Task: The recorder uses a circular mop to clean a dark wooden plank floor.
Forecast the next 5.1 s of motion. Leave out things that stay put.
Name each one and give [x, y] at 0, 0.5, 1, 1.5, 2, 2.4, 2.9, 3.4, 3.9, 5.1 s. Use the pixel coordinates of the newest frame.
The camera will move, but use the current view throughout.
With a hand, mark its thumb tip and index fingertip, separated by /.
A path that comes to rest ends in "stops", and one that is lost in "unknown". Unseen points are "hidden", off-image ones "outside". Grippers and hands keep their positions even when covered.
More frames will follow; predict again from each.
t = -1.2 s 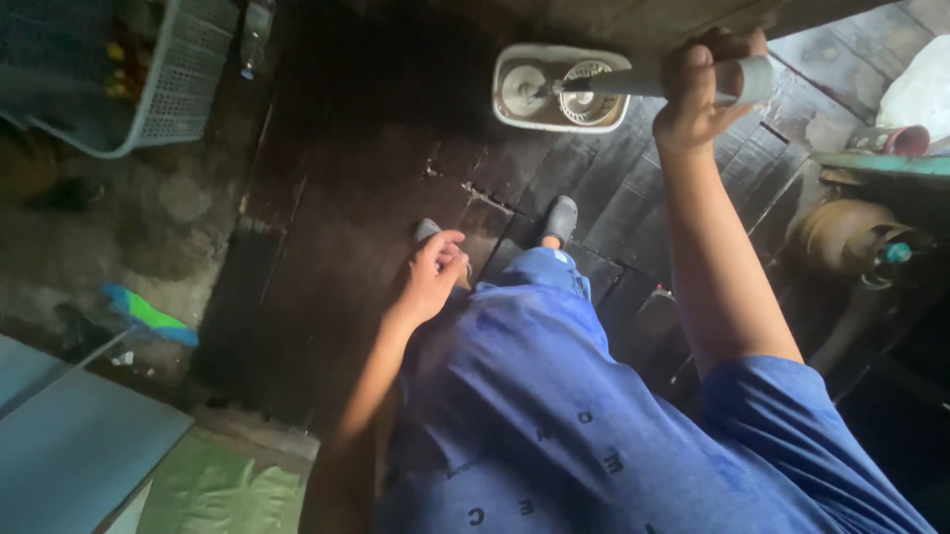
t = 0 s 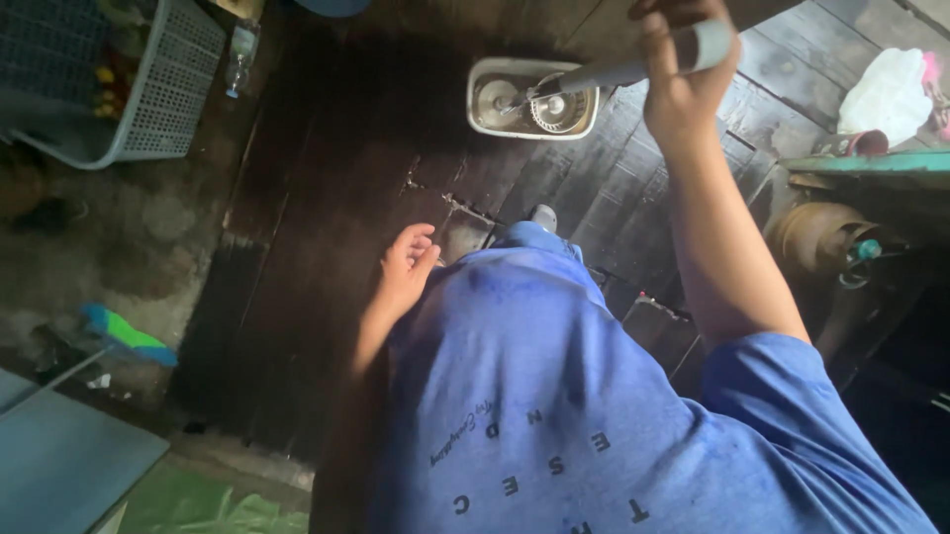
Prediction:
spin mop with gray handle: [586, 77] [575, 63] [563, 69] [543, 100] [603, 107] [592, 82] [558, 83] [543, 140] [561, 138] [528, 114]
left hand: [436, 248]/[430, 228] [436, 249]/[430, 229] [437, 256]/[430, 237] [448, 269]/[440, 249] [452, 240]/[447, 219] [466, 237]/[461, 218] [459, 234]/[453, 217] [453, 253]/[445, 235] [440, 255]/[434, 237] [467, 243]/[462, 226]
right hand: [647, 18]/[652, 17] [656, 29]/[663, 31] [620, 51]/[621, 62] [569, 86]/[572, 84] [665, 60]/[668, 76] [650, 43]/[650, 52] [591, 43]/[594, 54] [560, 125]/[565, 126] [614, 76]/[614, 89] [540, 94]/[544, 99]

